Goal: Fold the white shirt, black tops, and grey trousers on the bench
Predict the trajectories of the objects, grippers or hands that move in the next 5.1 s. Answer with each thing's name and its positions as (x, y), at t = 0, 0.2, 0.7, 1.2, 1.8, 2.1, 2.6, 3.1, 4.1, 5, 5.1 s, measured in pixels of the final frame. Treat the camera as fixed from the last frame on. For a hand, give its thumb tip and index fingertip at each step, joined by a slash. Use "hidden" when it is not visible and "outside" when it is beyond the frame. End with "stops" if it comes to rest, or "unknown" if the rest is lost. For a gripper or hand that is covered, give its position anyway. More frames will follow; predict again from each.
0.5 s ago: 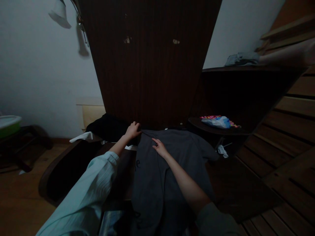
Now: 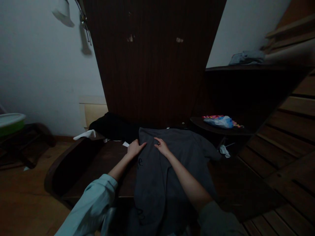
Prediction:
dark grey T-shirt: (170, 172) (170, 172) (157, 166) (154, 172) (155, 172) (155, 173) (155, 173) (155, 173) (156, 172) (158, 174) (159, 174)
left hand: (145, 142)/(140, 144) (144, 144)/(142, 142) (135, 131)/(136, 121) (135, 140)/(136, 132) (136, 140)/(136, 133) (135, 140)/(135, 132) (140, 147)/(148, 144) (141, 148)/(148, 145) (141, 147)/(148, 145) (145, 148)/(144, 139) (143, 154)/(142, 144)
right hand: (155, 145)/(152, 138) (155, 146)/(152, 139) (145, 135)/(145, 126) (144, 140)/(147, 132) (145, 153)/(148, 154) (142, 163)/(143, 157) (142, 160)/(146, 156) (136, 181)/(136, 176) unknown

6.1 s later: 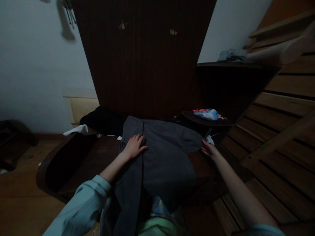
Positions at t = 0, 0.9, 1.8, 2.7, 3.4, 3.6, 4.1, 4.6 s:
left hand: (146, 147)/(143, 137) (148, 147)/(148, 142) (148, 148)/(148, 143) (156, 136)/(157, 136) (149, 134)/(150, 135) (150, 136)/(150, 135) (150, 136)/(150, 133) (148, 134)/(148, 133)
right hand: (202, 140)/(203, 143) (173, 128)/(172, 126) (183, 153)/(178, 153) (179, 126)/(178, 127) (173, 125)/(173, 126) (176, 125)/(175, 124) (180, 154)/(180, 148) (184, 147)/(181, 145)

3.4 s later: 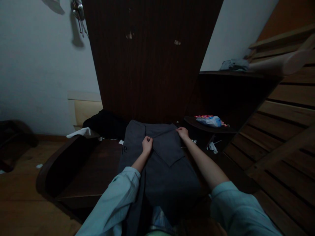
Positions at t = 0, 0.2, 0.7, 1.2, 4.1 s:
dark grey T-shirt: (157, 168) (156, 169) (156, 169) (156, 169) (150, 173)
left hand: (151, 139)/(152, 140) (152, 141)/(152, 139) (152, 141)/(152, 138) (150, 139)/(151, 137) (151, 131)/(151, 130)
right hand: (175, 130)/(175, 132) (178, 130)/(178, 130) (182, 161)/(182, 154) (186, 154)/(184, 151) (161, 222)/(151, 205)

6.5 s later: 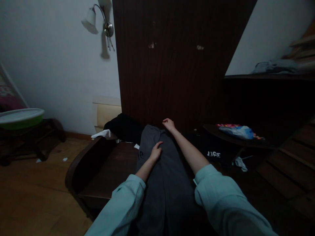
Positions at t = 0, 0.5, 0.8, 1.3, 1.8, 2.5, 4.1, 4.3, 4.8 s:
left hand: (160, 151)/(163, 142) (161, 151)/(164, 143) (164, 152)/(163, 144) (166, 150)/(167, 143) (169, 156)/(169, 149) (168, 155)/(169, 148) (159, 150)/(160, 146) stops
right hand: (162, 124)/(161, 123) (161, 129)/(158, 127) (156, 129)/(156, 128) (151, 127)/(150, 123) (152, 128)/(152, 127) (146, 128)/(144, 126) (170, 128)/(169, 126) (170, 124)/(169, 122) (166, 128)/(162, 126)

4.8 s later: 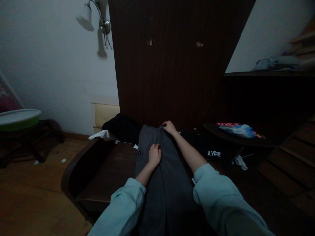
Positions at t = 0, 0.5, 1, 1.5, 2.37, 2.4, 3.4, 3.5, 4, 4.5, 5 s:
left hand: (158, 150)/(160, 145) (154, 143)/(157, 140) (157, 146)/(157, 144) (162, 149)/(161, 146) (169, 161)/(167, 157) (169, 161)/(166, 157) (156, 152)/(158, 151) (156, 153)/(158, 154) (160, 157)/(159, 158) (159, 153)/(157, 154) (159, 156)/(158, 157)
right hand: (165, 128)/(162, 126) (162, 131)/(161, 129) (160, 160)/(162, 158) (162, 153)/(161, 158) (180, 142)/(178, 148) (180, 142)/(178, 148) (160, 160)/(157, 159) (159, 162)/(158, 162) (164, 155)/(165, 160) (162, 158)/(160, 156) (165, 156)/(161, 153)

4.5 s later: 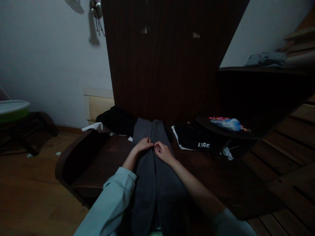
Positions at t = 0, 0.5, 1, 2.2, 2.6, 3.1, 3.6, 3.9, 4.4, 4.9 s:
left hand: (152, 144)/(151, 146) (152, 147)/(152, 148) (150, 143)/(152, 148) (131, 138)/(128, 145) (139, 153)/(133, 155) (142, 129)/(140, 131) (146, 135)/(142, 129) (144, 140)/(141, 141) (132, 138)/(131, 140) (131, 136)/(131, 141)
right hand: (155, 149)/(153, 148) (158, 147)/(154, 144) (151, 151)/(152, 152) (163, 138)/(162, 141) (165, 149)/(172, 151) (165, 128)/(167, 131) unknown

